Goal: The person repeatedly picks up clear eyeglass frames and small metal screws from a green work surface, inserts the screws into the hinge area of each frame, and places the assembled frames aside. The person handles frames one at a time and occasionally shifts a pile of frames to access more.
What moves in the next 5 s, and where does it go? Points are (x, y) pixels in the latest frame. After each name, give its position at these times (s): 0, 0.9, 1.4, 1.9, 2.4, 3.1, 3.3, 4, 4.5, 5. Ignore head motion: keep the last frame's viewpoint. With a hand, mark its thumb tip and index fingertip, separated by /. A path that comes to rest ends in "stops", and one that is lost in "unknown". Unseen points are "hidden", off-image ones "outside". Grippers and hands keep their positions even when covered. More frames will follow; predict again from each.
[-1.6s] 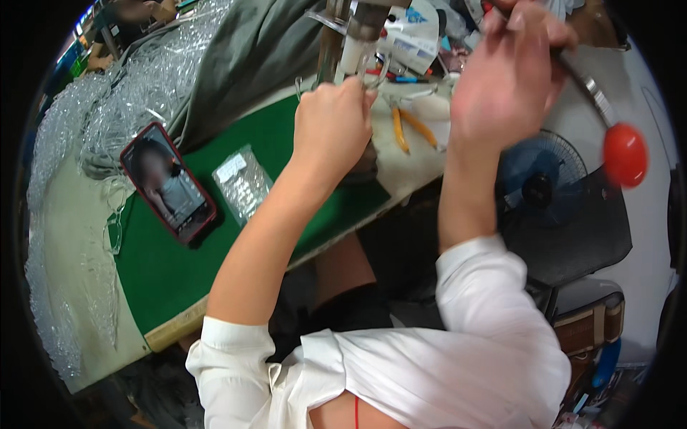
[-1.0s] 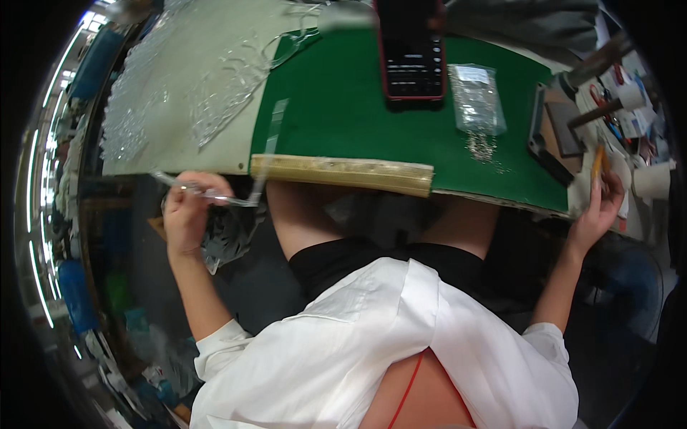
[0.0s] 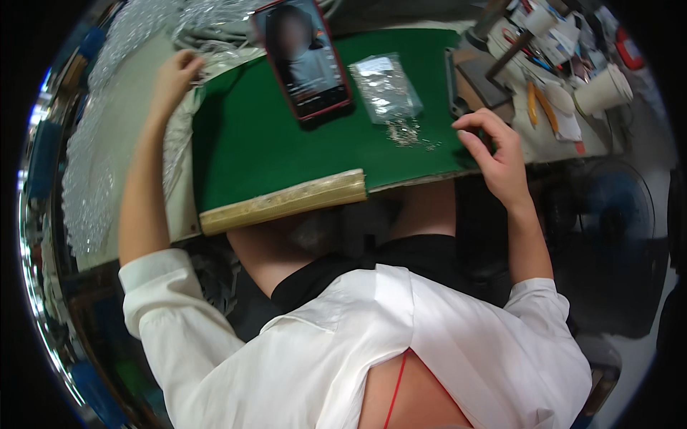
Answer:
clear eyeglass frame: (193, 66) (253, 162) (312, 151) (324, 161) (398, 184) (449, 183) (448, 185) (450, 183) (449, 178) (450, 175)
left hand: (204, 60)/(199, 60) (175, 140)/(200, 93) (274, 158)/(274, 91) (303, 171)/(288, 94) (421, 204)/(409, 104) (458, 197)/(457, 113) (454, 200)/(458, 117) (467, 202)/(461, 115) (475, 201)/(462, 112) (477, 199)/(465, 110)
right hand: (466, 135)/(463, 129) (450, 140)/(451, 134) (451, 131)/(451, 128) (444, 142)/(448, 136) (474, 127)/(476, 133) (467, 162)/(480, 150) (468, 165)/(479, 153) (471, 162)/(479, 151) (471, 155)/(479, 146) (473, 159)/(482, 138)

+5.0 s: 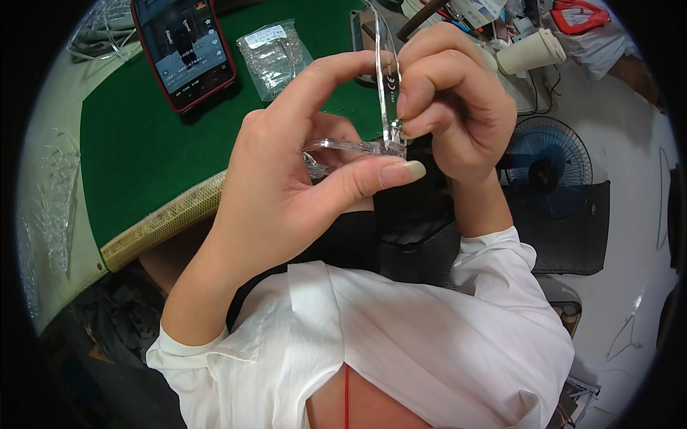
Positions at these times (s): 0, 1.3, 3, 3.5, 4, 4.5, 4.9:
clear eyeglass frame: (360, 146) (382, 94) outside (82, 268) (103, 236) (155, 208) (173, 199)
left hand: (401, 171)/(374, 63) (397, 113)/(382, 17) (429, 19)/outside unknown
right hand: (390, 120)/(400, 93) (407, 101)/(389, 53) unknown

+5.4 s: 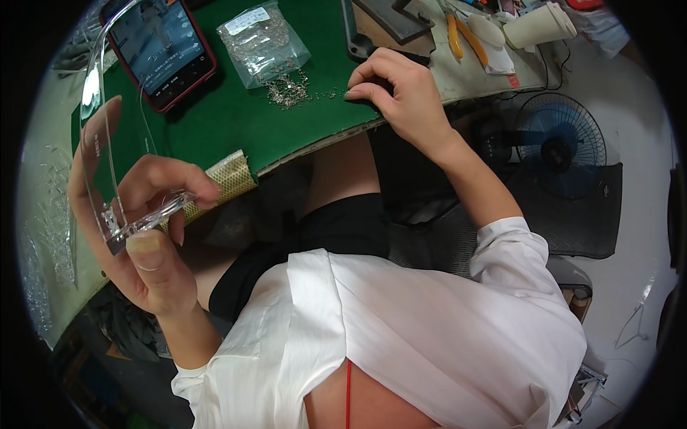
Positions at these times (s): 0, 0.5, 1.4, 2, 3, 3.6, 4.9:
clear eyeglass frame: (148, 217) (147, 225) (369, 142) (362, 143) (365, 118) outside (390, 1)
left hand: (132, 240)/(107, 106) (126, 273)/(100, 115) (389, 154)/(354, 40) (410, 159)/(359, 42) (399, 127)/(345, 20) (406, 23)/(386, 18) (374, 21)/(374, 6)
right hand: (356, 88)/(361, 81) (343, 84)/(350, 79) (380, 111)/(394, 83) (383, 103)/(393, 82) (388, 84)/(393, 59) outside unknown

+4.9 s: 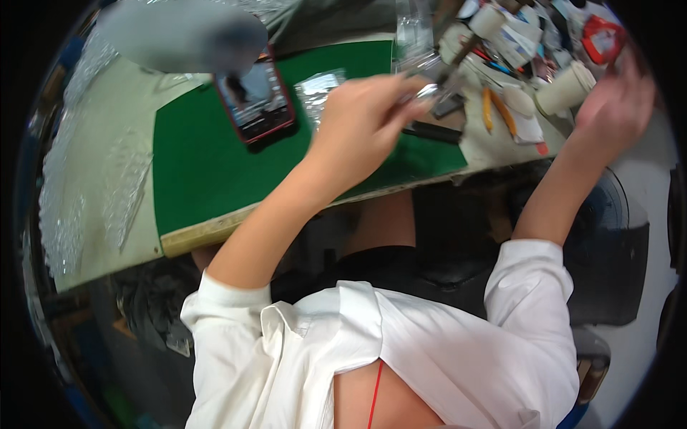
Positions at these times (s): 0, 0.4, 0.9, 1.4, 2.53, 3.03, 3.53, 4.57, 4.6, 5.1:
clear eyeglass frame: (424, 88) (120, 292) hidden hidden hidden hidden hidden hidden hidden hidden
stack of clear eyeglass frames: (123, 193) (123, 193) (114, 208) (67, 214) hidden hidden hidden hidden hidden hidden
clear eyeglass frame: hidden hidden hidden hidden (180, 116) (173, 179) (180, 200) (218, 219) (230, 225) (377, 209)
left hand: (411, 105)/(413, 91) (113, 296)/(121, 284) (119, 226)/(104, 200) (61, 214)/(64, 187) (155, 147)/(181, 114) (177, 189)/(180, 157) (165, 197)/(172, 150) (237, 232)/(202, 137) (253, 236)/(216, 136) (401, 232)/(392, 132)

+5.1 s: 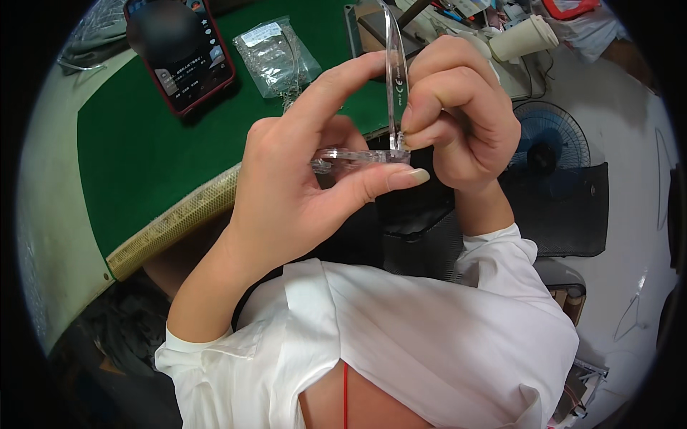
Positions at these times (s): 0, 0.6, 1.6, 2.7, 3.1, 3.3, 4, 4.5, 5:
clear eyeglass frame: (365, 157) (358, 154) (355, 144) (364, 131) (381, 119) (385, 87) outside outside (420, 2)
small metal screw: (401, 134) (397, 128) (396, 117) hidden hidden hidden hidden hidden hidden
left hand: (398, 180)/(374, 65) (400, 178)/(369, 62) (399, 166)/(363, 48) (428, 169)/(381, 67) (443, 156)/(391, 61) (424, 122)/(397, 16) (450, 16)/(448, 4) outside (430, 19)/outside
right hand: (392, 129)/(408, 109) (393, 124)/(403, 105) (399, 121)/(406, 93) (399, 112)/(391, 83) (417, 112)/(408, 74) (440, 78)/(443, 34) outside unknown

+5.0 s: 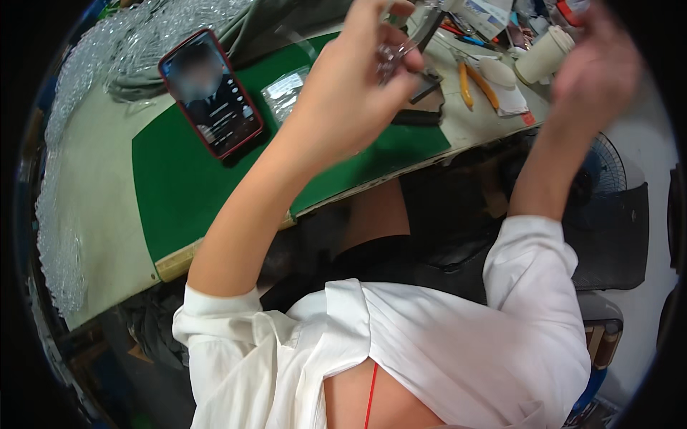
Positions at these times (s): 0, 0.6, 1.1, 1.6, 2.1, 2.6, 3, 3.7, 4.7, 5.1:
clear eyeglass frame: (399, 51) (149, 288) (175, 257) (203, 244) (214, 239) (217, 240) (220, 247) (377, 199) (374, 193) (368, 193)
left hand: (410, 69)/(410, 12) (91, 265)/(93, 232) (167, 259)/(151, 189) (200, 256)/(172, 170) (203, 248)/(176, 165) (210, 250)/(180, 164) (215, 270)/(175, 164) (402, 213)/(380, 130) (396, 205)/(375, 127) (390, 202)/(375, 125)

